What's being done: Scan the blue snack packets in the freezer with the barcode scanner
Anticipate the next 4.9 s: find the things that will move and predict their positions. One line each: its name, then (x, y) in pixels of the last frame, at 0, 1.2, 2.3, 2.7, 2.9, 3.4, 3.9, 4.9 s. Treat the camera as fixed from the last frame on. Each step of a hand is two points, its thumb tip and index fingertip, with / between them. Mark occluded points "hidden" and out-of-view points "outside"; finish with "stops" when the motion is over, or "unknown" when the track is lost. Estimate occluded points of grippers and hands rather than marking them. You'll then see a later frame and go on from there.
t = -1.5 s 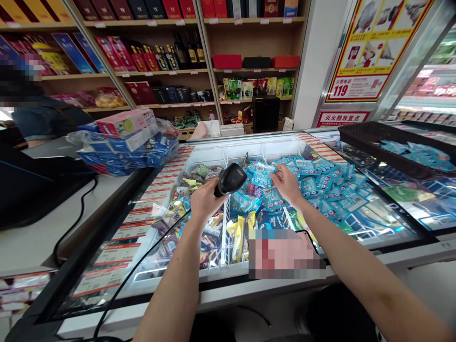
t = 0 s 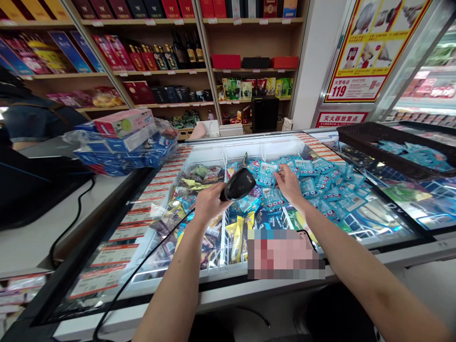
black corded barcode scanner: (238, 185) (237, 186) (237, 180) (222, 180) (220, 182) (218, 179) (220, 181) (246, 185)
blue snack packet: (266, 174) (286, 168) (293, 170) stops
blue snack packet: hidden hidden hidden hidden hidden (241, 180) (245, 177) (272, 170)
left hand: (232, 197)/(229, 192) (232, 197)/(230, 189) (233, 192)/(230, 182) (218, 193)/(214, 185) (217, 193)/(213, 185) (214, 193)/(210, 184) (214, 193)/(212, 185) (238, 195)/(238, 186)
right hand: (275, 173)/(276, 168) (297, 164)/(294, 161) (267, 188)/(264, 184) (260, 194)/(258, 194) (255, 185)/(250, 182) (243, 185)/(245, 182) (248, 183)/(248, 169) (281, 171)/(278, 162)

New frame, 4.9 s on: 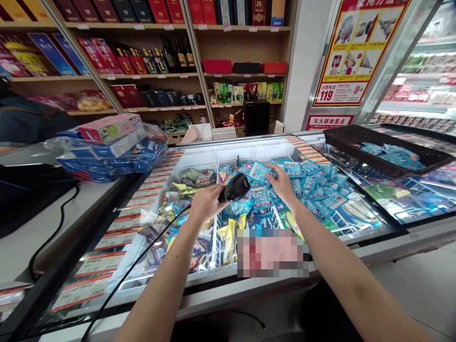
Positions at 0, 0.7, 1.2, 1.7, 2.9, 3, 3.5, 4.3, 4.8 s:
black corded barcode scanner: (234, 188) (235, 190) (235, 191) (235, 192) (239, 191) (239, 191) (243, 195) stops
left hand: (227, 199)/(227, 190) (227, 201)/(228, 192) (227, 202)/(228, 193) (226, 202)/(228, 193) (235, 204)/(236, 191) (235, 203)/(237, 188) (233, 189)/(218, 162) (211, 175)/(234, 223) (227, 181)/(243, 213)
right hand: (268, 174)/(266, 165) (268, 174)/(265, 166) (268, 175)/(265, 167) (267, 176)/(265, 167) (271, 176)/(267, 169) (270, 175)/(266, 168) (269, 181)/(269, 150) (314, 157)/(297, 211) (288, 167)/(279, 204)

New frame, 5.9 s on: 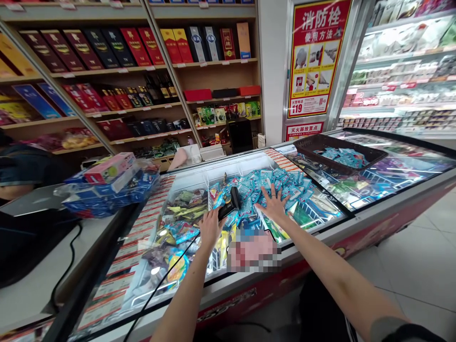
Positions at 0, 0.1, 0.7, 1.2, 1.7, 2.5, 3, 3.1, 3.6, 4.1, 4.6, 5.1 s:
black corded barcode scanner: (232, 202) (230, 202) (254, 185) (259, 181) (267, 168) (243, 183) (242, 189) (241, 191) (238, 196) stops
blue snack packet: hidden hidden hidden hidden (232, 200) (222, 196) (216, 193) (217, 194) stops
left hand: (226, 218)/(222, 208) (226, 217)/(221, 207) (256, 218)/(251, 197) (228, 215)/(225, 205) (231, 204)/(226, 196) (226, 202)/(211, 188) (218, 198)/(215, 193) (218, 198)/(213, 192) (218, 198)/(213, 191) (218, 198)/(216, 194) stops
right hand: (256, 204)/(263, 187) (258, 202)/(266, 186) (252, 193)/(249, 190) (265, 185)/(265, 187) (272, 179)/(275, 180) (252, 191)/(252, 183) (252, 196)/(251, 187) (251, 197)/(249, 189) (249, 202)/(246, 195) stops

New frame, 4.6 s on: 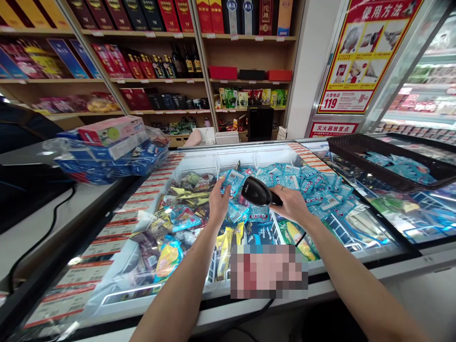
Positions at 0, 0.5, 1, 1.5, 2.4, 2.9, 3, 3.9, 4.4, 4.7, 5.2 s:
black corded barcode scanner: (259, 193) (260, 192) (266, 184) (267, 183) (266, 187) (264, 187) (264, 187) (259, 195) stops
blue snack packet: (234, 182) (235, 182) (230, 182) (220, 186) (222, 191) (222, 191) (222, 191) hidden hidden hidden hidden
blue snack packet: hidden hidden hidden hidden (253, 204) (244, 196) (240, 192) (234, 187) stops
left hand: (231, 186)/(228, 180) (232, 186)/(229, 180) (227, 186)/(219, 177) (216, 189)/(213, 181) (262, 210)/(250, 200) (248, 207)/(242, 183) (241, 203)/(237, 179) (232, 191)/(229, 183) stops
right hand: (271, 203)/(268, 192) (271, 203)/(268, 192) (273, 196)/(272, 183) (273, 195)/(274, 181) (275, 197)/(272, 185) (275, 198)/(272, 186) (275, 198)/(272, 186) (269, 206)/(267, 194) stops

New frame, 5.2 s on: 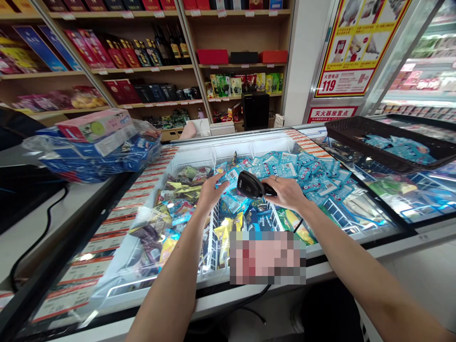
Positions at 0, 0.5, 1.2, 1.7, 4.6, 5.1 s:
black corded barcode scanner: (254, 185) (254, 186) (258, 180) (264, 177) (258, 186) (258, 186)
blue snack packet: (229, 179) (229, 179) (228, 184) (217, 190) (202, 190) (202, 190)
left hand: (229, 182)/(225, 174) (229, 182)/(226, 174) (224, 187)/(219, 178) (209, 191)/(215, 180) unknown
right hand: (264, 195)/(263, 184) (266, 195)/(264, 184) (270, 192)/(265, 179) (274, 190)/(272, 178) (270, 195)/(266, 184) (270, 196)/(265, 184)

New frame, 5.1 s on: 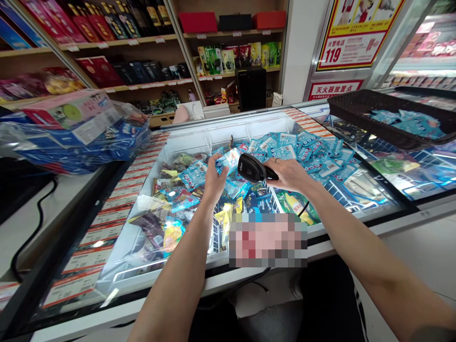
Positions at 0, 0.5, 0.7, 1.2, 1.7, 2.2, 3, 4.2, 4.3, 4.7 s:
blue snack packet: hidden (226, 162) (216, 166) hidden hidden hidden hidden hidden hidden hidden
blue snack packet: hidden hidden hidden hidden hidden (235, 170) (229, 163) stops

